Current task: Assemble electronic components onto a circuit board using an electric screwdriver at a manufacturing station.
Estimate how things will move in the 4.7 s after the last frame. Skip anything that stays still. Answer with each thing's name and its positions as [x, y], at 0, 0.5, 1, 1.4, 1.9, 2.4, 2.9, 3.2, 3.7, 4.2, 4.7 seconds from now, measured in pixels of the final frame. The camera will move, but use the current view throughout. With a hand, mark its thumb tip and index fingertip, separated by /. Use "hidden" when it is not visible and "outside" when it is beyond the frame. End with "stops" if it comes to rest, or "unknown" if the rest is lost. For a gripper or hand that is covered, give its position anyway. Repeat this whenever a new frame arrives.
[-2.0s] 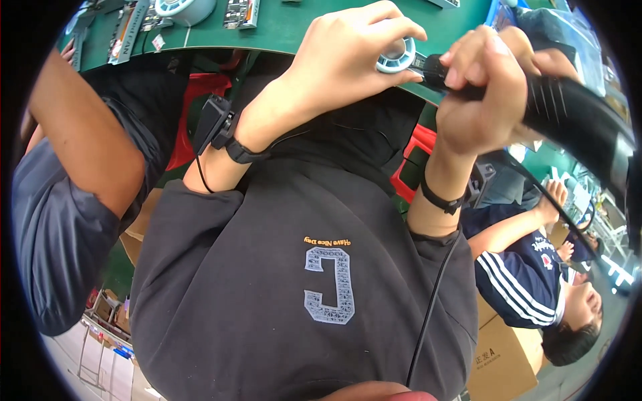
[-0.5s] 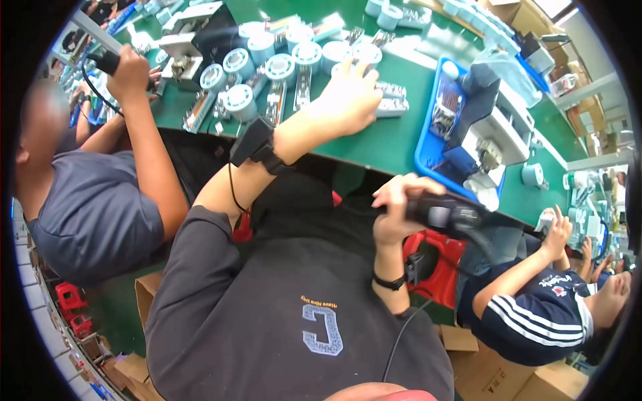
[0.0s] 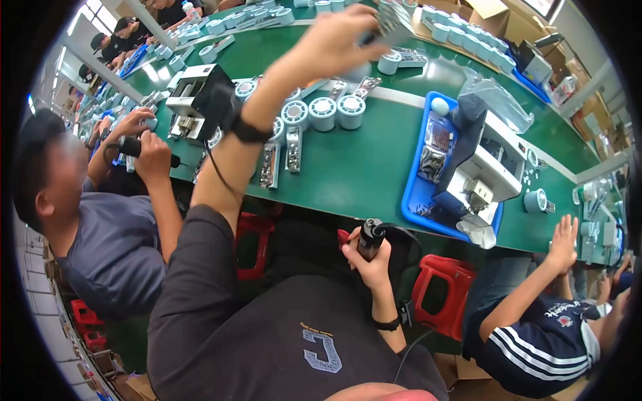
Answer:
black electric screwdriver: [370, 239] [440, 188] [426, 167] [537, 273] [527, 230] [523, 214] [450, 196] [450, 194] [436, 181] [445, 175] [535, 235]
light blue handheld fan with exposed circuit board: [387, 30] [347, 52] [351, 54] hidden hidden hidden hidden hidden hidden hidden hidden
light blue handheld fan with exposed circuit board: [397, 16] [350, 38] hidden hidden hidden hidden hidden hidden hidden hidden hidden
light blue handheld fan with exposed circuit board: [357, 101] [357, 101] [370, 92] [385, 137] [362, 183] [361, 183] [353, 175] [355, 177] [355, 177] [355, 176] [367, 181]
left hand: [383, 56]/[374, 40] [343, 57]/[342, 47] [372, 108]/[379, 90] [373, 146]/[386, 133] [355, 192]/[368, 181] [361, 196]/[364, 184] [367, 191]/[370, 177] stops
right hand: [349, 246]/[358, 234] [418, 187]/[424, 159] [401, 157]/[419, 147] [561, 316]/[540, 259] [547, 251]/[538, 202] [564, 217]/[536, 178] [478, 213]/[475, 150] [482, 208]/[473, 143] [462, 209]/[441, 146] [475, 203]/[455, 143] [568, 268]/[558, 208]

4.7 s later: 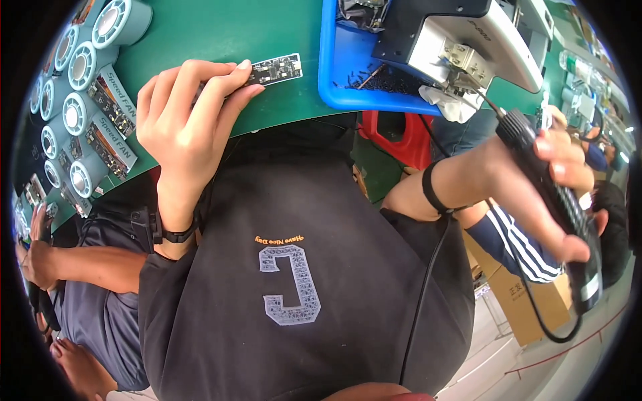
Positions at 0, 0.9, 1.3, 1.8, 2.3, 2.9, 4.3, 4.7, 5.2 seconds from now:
black electric screwdriver: [554, 195] [547, 184] [454, 194] [416, 155] [417, 151] [556, 192] [295, 132] [247, 160] [537, 219]
light blue handheld fan with exposed circuit board: [239, 78] [239, 78] [237, 82] [225, 86] [215, 91] [250, 87] [242, 88] stops
left hand: [252, 83]/[243, 70] [249, 84]/[236, 74] [259, 81]/[249, 66] [232, 65]/[215, 63] [259, 72]/[242, 62] [265, 95]/[270, 73] [254, 96]/[232, 54] [257, 96]/[233, 56] [254, 97]/[226, 58]
right hand: [565, 287]/[597, 202] [586, 244]/[602, 144] [489, 320]/[573, 184] [469, 282]/[525, 101] [457, 263]/[486, 78] [559, 272]/[596, 189] [440, 321]/[201, 12] [351, 318]/[160, 67] [541, 305]/[594, 226]

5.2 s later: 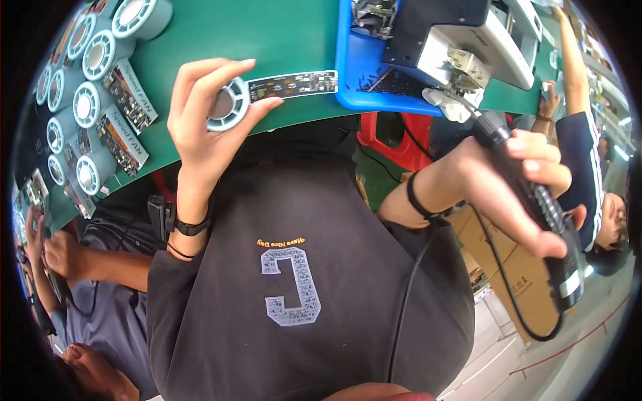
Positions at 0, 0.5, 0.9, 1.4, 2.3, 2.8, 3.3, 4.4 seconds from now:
black electric screwdriver: [537, 200] [543, 125] [444, 183] [378, 155] [350, 185] [330, 183] [311, 176] [544, 201]
light blue handheld fan with exposed circuit board: [266, 90] [268, 90] [253, 97] [229, 107] [231, 106] [230, 108] [236, 103] [237, 10]
light blue handheld fan with exposed circuit board: [143, 12] [143, 12] hidden hidden hidden hidden hidden outside
left hand: [273, 98]/[251, 58] [263, 98]/[241, 64] [272, 90]/[256, 53] [263, 100]/[254, 54] [250, 79]/[255, 60] [241, 79]/[252, 61] [276, 102]/[255, 70] outside
right hand: [550, 277]/[588, 200] [587, 180]/[567, 90] [495, 302]/[548, 178] [461, 275]/[417, 50] [441, 307]/[373, 91] [418, 311]/[321, 110] [377, 287]/[288, 145] [552, 234]/[561, 162]

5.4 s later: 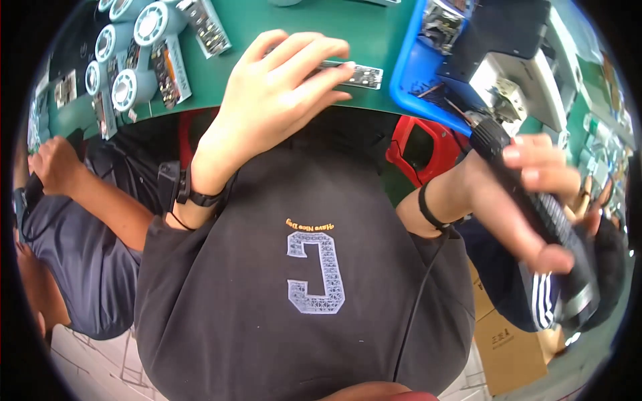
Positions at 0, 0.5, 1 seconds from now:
black electric screwdriver: [537, 211] [509, 129] [494, 119]
light blue handheld fan with exposed circuit board: [321, 69] [326, 59] [337, 67]
left hand: [332, 85]/[343, 71] [340, 68]/[344, 58] [352, 70]/[360, 59]
right hand: [569, 269]/[596, 193] [554, 209]/[568, 86] [528, 175]/[542, 75]

